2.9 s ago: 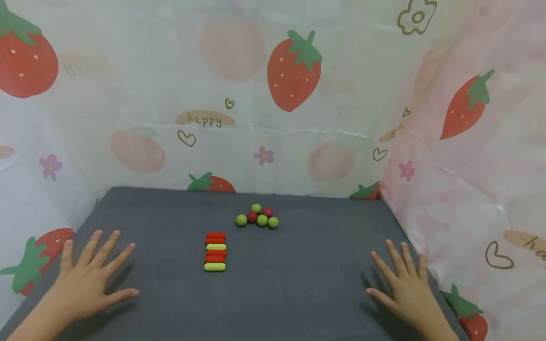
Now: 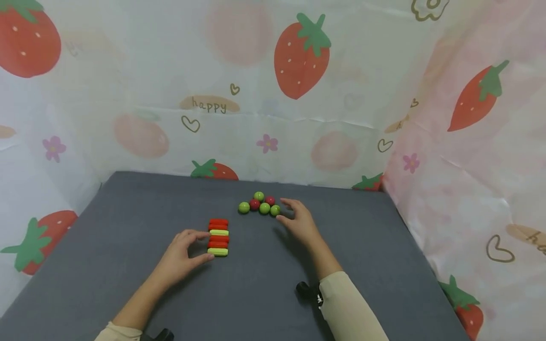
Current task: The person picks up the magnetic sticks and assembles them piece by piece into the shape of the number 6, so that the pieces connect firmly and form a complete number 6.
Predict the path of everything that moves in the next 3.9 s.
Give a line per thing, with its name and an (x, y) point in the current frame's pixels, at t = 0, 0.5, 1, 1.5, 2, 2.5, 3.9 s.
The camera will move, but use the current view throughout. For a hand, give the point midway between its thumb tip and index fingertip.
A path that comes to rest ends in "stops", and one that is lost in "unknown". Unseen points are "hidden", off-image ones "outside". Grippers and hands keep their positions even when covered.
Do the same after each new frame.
yellow-green magnetic stick: (218, 252) (218, 252) (218, 253) (217, 255) (216, 250) (223, 242) (260, 236)
green magnetic ball: (276, 210) (276, 210) (276, 211) (276, 212) (278, 217) (277, 229) (275, 238)
left hand: (213, 242) (214, 246) (215, 248) (214, 248) (213, 244) (220, 238) (255, 230)
right hand: (275, 206) (271, 206) (271, 207) (272, 207) (274, 212) (273, 224) (271, 230)

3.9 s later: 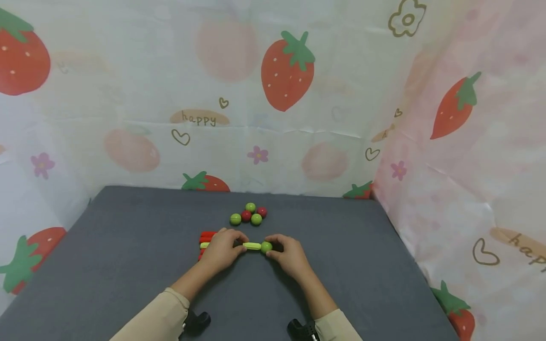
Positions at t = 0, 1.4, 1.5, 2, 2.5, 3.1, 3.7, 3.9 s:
yellow-green magnetic stick: (252, 246) (262, 249) stops
green magnetic ball: (235, 219) (235, 219) (235, 219) (236, 219) (235, 219) (235, 219) (233, 225) (235, 230)
left hand: (247, 241) (251, 233) (247, 228) (236, 212) (236, 214) (235, 215) (234, 222) (235, 226)

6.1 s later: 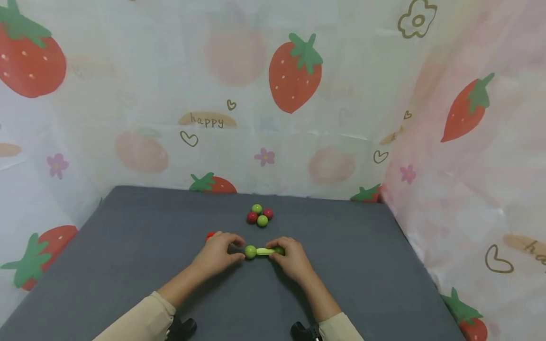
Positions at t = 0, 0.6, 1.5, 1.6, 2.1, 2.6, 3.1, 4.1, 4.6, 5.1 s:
red magnetic stick: (216, 260) (216, 260) (215, 260) (214, 261) (216, 263) (224, 262) (236, 263) (241, 261) (246, 261) (247, 259)
left hand: (244, 246) (223, 247) (213, 256) (213, 256) (215, 259) (224, 259) (235, 260) (238, 259) (244, 260) (246, 258)

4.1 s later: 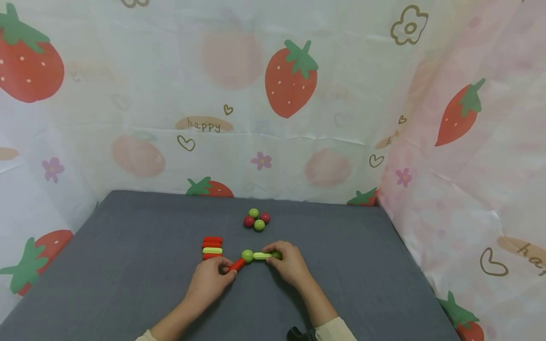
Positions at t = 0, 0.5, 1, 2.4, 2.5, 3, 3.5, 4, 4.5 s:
yellow-green magnetic stick: (263, 256) (262, 255) (261, 252) (260, 245) stops
green magnetic ball: (276, 255) (277, 254) (274, 251) (273, 243) stops
green magnetic ball: (259, 224) (259, 224) (259, 224) (258, 226) (258, 227) (257, 230) (259, 234) (259, 249) (257, 271)
left hand: (234, 263) (240, 264) (243, 263) (242, 261) stops
right hand: (262, 249) (262, 248) (262, 247) (255, 220) (255, 222) (254, 225) (256, 228) (256, 243) (255, 263)

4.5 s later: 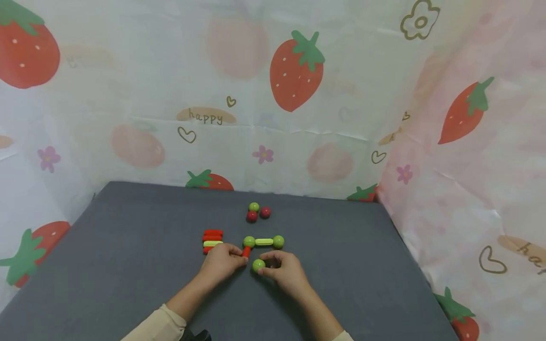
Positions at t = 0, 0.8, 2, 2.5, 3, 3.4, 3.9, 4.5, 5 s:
green magnetic ball: (258, 266) (250, 272) (249, 270) (249, 271) (248, 270) stops
red magnetic stick: (208, 250) (208, 250) (208, 250) (208, 250) (208, 250) (214, 253) (215, 255) (226, 271) (234, 276)
left hand: (245, 253) (249, 252) (242, 250) (220, 243) (213, 246) (213, 248) (213, 251) (224, 266) (230, 272)

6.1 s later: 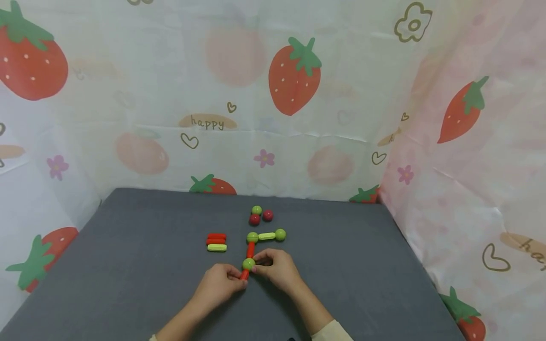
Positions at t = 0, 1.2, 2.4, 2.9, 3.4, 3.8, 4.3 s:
right hand: (251, 258) (249, 257) (265, 208) (265, 211) (266, 210) (267, 207) (267, 221)

